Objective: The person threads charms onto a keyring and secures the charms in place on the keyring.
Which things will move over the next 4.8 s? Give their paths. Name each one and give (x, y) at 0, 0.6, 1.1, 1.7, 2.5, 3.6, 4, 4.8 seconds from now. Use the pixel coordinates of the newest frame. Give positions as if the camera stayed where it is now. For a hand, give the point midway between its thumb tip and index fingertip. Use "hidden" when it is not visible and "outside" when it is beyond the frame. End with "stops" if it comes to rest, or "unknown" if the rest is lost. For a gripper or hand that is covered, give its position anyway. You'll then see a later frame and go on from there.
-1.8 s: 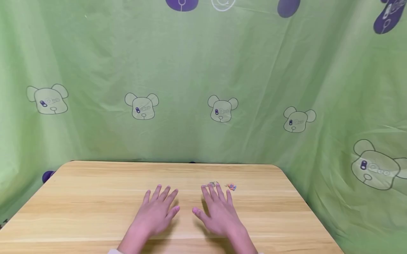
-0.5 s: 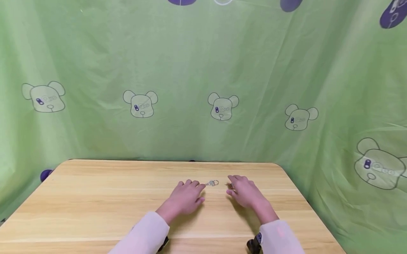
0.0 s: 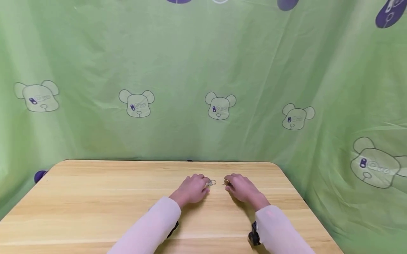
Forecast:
metal keys on a keyring: (210, 183) (212, 184) (213, 184) (211, 180) (202, 174) (194, 180) (197, 179) (190, 174)
left hand: (220, 184) (224, 185) (222, 183) (219, 178) (214, 166) (205, 168) (206, 171) (201, 168)
right hand: (235, 184) (234, 184) (236, 183) (237, 181) (232, 172) (213, 167) (211, 165) (208, 165)

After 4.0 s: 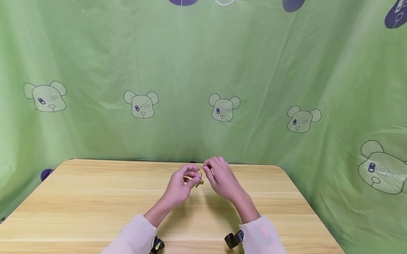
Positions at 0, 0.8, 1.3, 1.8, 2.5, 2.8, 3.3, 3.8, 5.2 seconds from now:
metal keys on a keyring: (199, 181) (192, 176) (194, 175) (194, 179) (196, 181) (196, 180) (195, 180) (194, 180) (192, 179)
left hand: (209, 173) (204, 170) (203, 168) (205, 169) (206, 169) (206, 169) (206, 169) stops
right hand: (214, 167) (211, 167) (212, 168) (210, 169) (209, 170) stops

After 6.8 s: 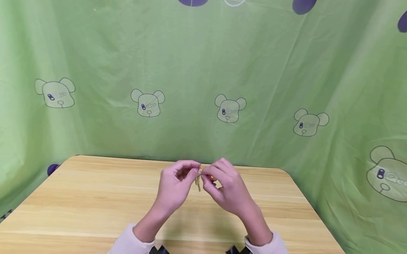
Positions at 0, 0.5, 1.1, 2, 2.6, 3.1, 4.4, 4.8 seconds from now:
small pink and blue charm: (212, 181) (202, 184) (202, 182) (204, 182) (203, 183) stops

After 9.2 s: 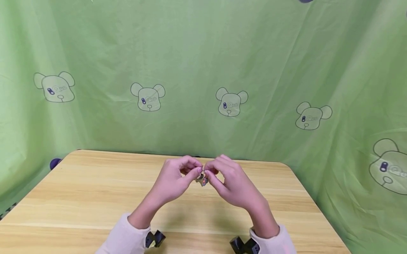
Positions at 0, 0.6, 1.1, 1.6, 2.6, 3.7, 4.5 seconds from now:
metal keys on a keyring: (200, 179) (200, 179) (199, 178) (199, 178) (196, 176) (193, 200) (182, 208)
small pink and blue charm: (205, 181) (205, 180) (205, 180) (205, 180) (205, 181) (205, 206) (194, 215)
left hand: (212, 169) (211, 168) (210, 167) (210, 167) (207, 167) (201, 195) (189, 203)

